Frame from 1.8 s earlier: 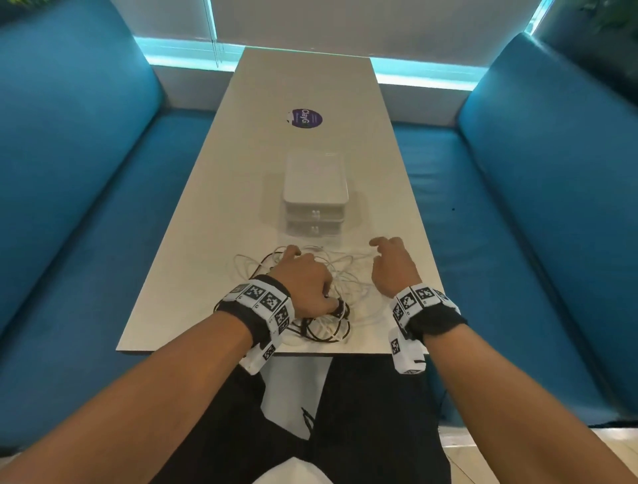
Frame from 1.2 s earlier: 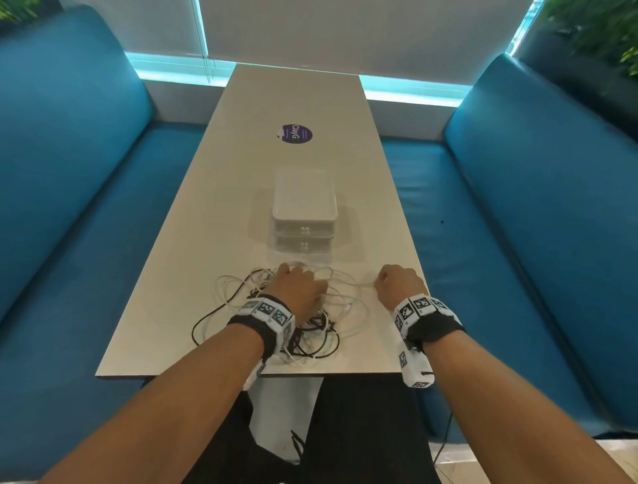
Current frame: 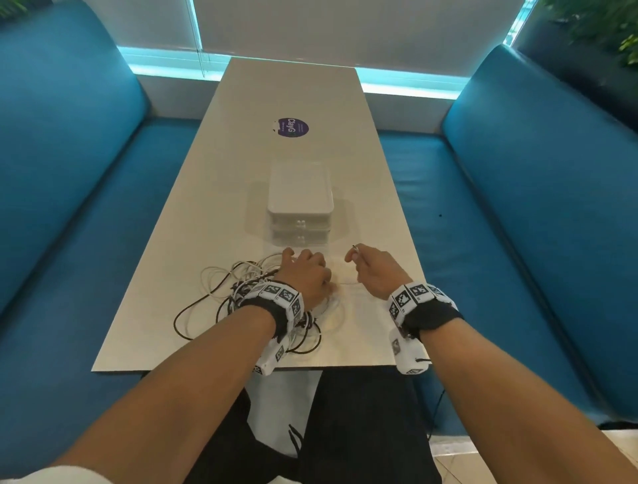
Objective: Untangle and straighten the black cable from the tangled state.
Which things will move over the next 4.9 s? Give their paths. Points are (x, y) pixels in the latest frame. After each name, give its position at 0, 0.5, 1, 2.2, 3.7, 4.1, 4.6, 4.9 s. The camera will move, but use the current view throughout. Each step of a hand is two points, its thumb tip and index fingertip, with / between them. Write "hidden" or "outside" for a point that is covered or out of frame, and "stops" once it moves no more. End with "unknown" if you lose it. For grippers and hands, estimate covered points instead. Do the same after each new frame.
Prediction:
black cable: (239, 304) (230, 300) (230, 299) (229, 300) (237, 291) (243, 283) (243, 283) (244, 275)
tangled bunch of white cables: (264, 292) (257, 286) (254, 283) (259, 283) (270, 285) (273, 278) (272, 280) (278, 279)
white charging cable: (354, 265) (339, 270) (334, 273) (332, 257) (369, 251) (393, 262) (390, 260) (397, 260)
left hand: (336, 283)/(324, 285) (324, 279)/(320, 280) (320, 276)/(319, 277) (304, 279)/(306, 279) (311, 288)/(309, 288) (306, 282)/(309, 289) (317, 288)/(305, 291) (305, 284)/(300, 282)
right hand: (358, 253)/(349, 261) (349, 266)/(342, 264) (340, 281)/(338, 283) (333, 264)/(336, 245) (347, 270)/(340, 281) (346, 267)/(341, 263) (337, 276)/(331, 288) (344, 270)/(335, 280)

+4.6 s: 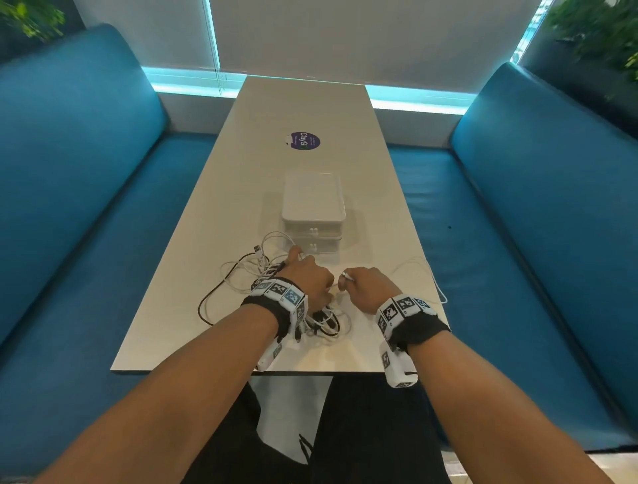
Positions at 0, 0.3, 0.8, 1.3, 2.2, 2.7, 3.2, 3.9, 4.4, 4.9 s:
black cable: (257, 287) (258, 279) (259, 281) (263, 279) (307, 290) (316, 284) (322, 288) (322, 287) (326, 290) (326, 293)
white charging cable: (401, 267) (408, 267) (411, 267) (409, 265) (406, 261) (408, 258) (448, 261) (431, 293) (435, 298) (441, 306)
left hand: (329, 294)/(317, 296) (317, 289)/(313, 287) (319, 292)/(318, 283) (320, 288)/(320, 286) (320, 280)/(306, 292) (317, 285)/(323, 269) (317, 286)/(319, 275) (323, 290)/(333, 283) (326, 265)/(323, 267) (325, 272)/(326, 285)
right hand: (349, 283)/(342, 294) (355, 276)/(346, 286) (357, 276)/(348, 286) (336, 283)/(338, 292) (335, 272)/(349, 281) (340, 262)/(352, 275) (384, 261)/(385, 264) (353, 266)/(349, 277) (335, 266)/(341, 279) (335, 264)/(339, 280)

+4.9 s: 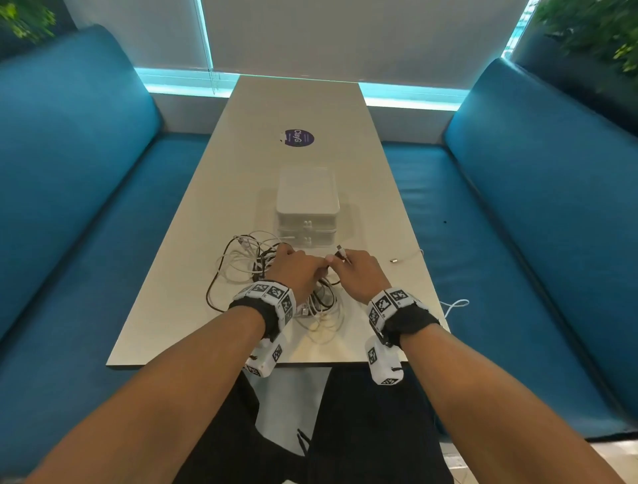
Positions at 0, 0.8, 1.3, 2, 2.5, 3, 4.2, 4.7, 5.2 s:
black cable: (321, 285) (316, 269) (321, 276) (319, 277) (324, 277) (318, 281) (319, 271) (326, 280) (325, 274)
tangled bunch of white cables: (285, 280) (280, 281) (280, 280) (281, 282) (277, 280) (277, 280) (269, 281) stops
left hand: (320, 265)/(321, 278) (316, 275)/(314, 286) (319, 276)/(318, 284) (323, 280)/(315, 285) (312, 278)/(313, 277) (320, 282)/(314, 282) (318, 286)/(317, 288) (321, 279)/(313, 291) (322, 280)/(321, 288)
right hand: (330, 256)/(334, 272) (331, 248)/(331, 259) (334, 264)/(349, 274) (329, 256)/(335, 278) (354, 250)/(358, 270) (318, 250)/(323, 270) (324, 279)/(330, 282) (355, 268)/(358, 267) (334, 279)/(337, 291)

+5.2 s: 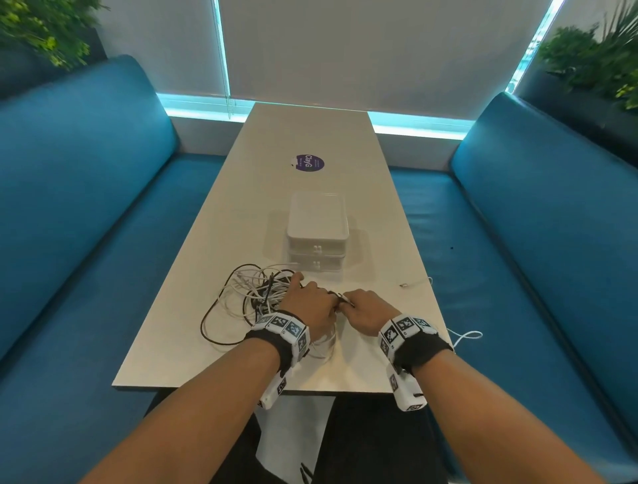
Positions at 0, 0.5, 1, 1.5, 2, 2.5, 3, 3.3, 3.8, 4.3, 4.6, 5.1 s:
black cable: (333, 299) (325, 298) (324, 288) (323, 290) (323, 296) (324, 290) (320, 299) (325, 301) (325, 303) (324, 295) (323, 299) (328, 301)
white charging cable: (451, 331) (434, 298) (450, 327) (449, 330) (435, 301) (449, 324) (448, 328) (436, 307) (454, 340) (455, 349) (457, 351) (439, 323)
left hand: (331, 306)/(329, 313) (313, 300)/(311, 308) (319, 303)/(316, 309) (318, 299)/(311, 309) (311, 297)/(309, 305) (315, 305)/(310, 306) (314, 303)/(310, 308) (316, 301)/(310, 310) (317, 302)/(307, 310) (317, 302)/(311, 309) (312, 305)/(304, 310) (320, 303)/(307, 311)
right hand: (342, 305)/(345, 316) (388, 290)/(385, 299) (329, 298)/(330, 310) (328, 299)/(331, 309) (373, 290)/(375, 296) (333, 303)/(338, 311) (333, 300)/(340, 313) (358, 301)/(366, 312) (339, 291)/(347, 304) (326, 298)/(331, 315) (333, 297)/(341, 312) (347, 280)/(351, 292)

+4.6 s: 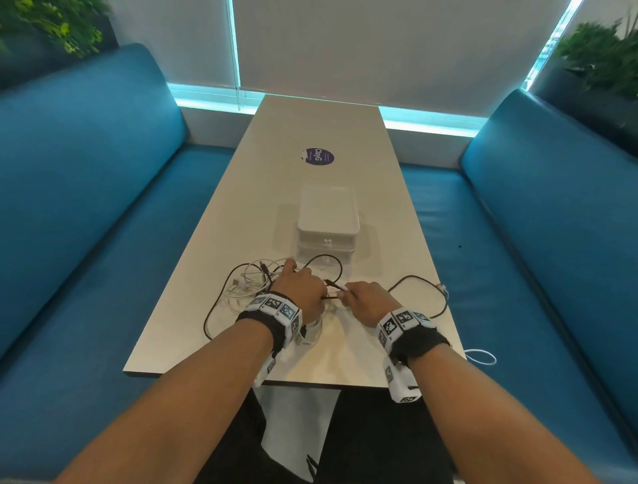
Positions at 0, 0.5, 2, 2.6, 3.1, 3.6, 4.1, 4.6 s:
black cable: (332, 293) (337, 295) (334, 290) (332, 297) (326, 300) (325, 297) (324, 305) (324, 303)
tangled bunch of white cables: (274, 292) (276, 296) (279, 300) (302, 305) (309, 307) (307, 298) stops
white charging cable: (467, 349) (449, 321) (449, 328) (458, 329) stops
left hand: (321, 298)/(312, 303) (328, 297)/(316, 305) (328, 299)/(322, 303) (328, 305)/(314, 285) (325, 277)/(324, 271) (306, 268)/(316, 271) (319, 279)/(321, 276) (313, 283)/(320, 273)
right hand: (342, 291)/(349, 306) (356, 275)/(360, 287) (334, 294)/(339, 306) (354, 294)/(357, 307) (357, 291)/(358, 301) (348, 282)/(349, 292) (327, 289)/(336, 288) (337, 286)/(343, 287)

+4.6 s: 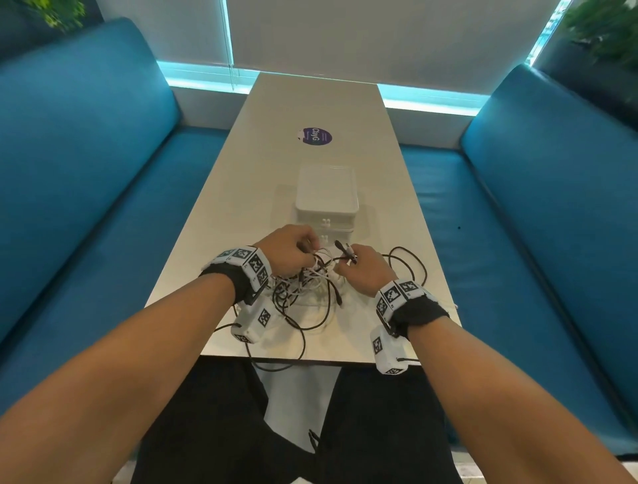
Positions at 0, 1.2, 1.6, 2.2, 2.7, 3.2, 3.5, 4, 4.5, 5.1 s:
black cable: (323, 282) (318, 278) (326, 275) (319, 276) (321, 271) (316, 270) (313, 269) stops
tangled bunch of white cables: (304, 278) (301, 273) (291, 268) (296, 267) (290, 254) (292, 255) (293, 255) (295, 259) stops
left hand: (312, 263)/(318, 252) (299, 226)/(305, 217) (310, 271)/(309, 273) (301, 257)/(306, 245) (297, 261)/(299, 265) (304, 262)/(299, 257) (296, 267)/(297, 255) (300, 258)/(297, 267) (294, 261)/(299, 254) (298, 261)/(300, 251)
right hand: (337, 265)/(342, 266) (343, 254)/(352, 269) (346, 252)/(351, 265) (354, 258)/(358, 266) (351, 257)/(357, 268) (346, 264)/(354, 274) (342, 263)/(349, 270) (347, 268)/(354, 275) (339, 264)/(347, 269) (343, 270)/(352, 275)

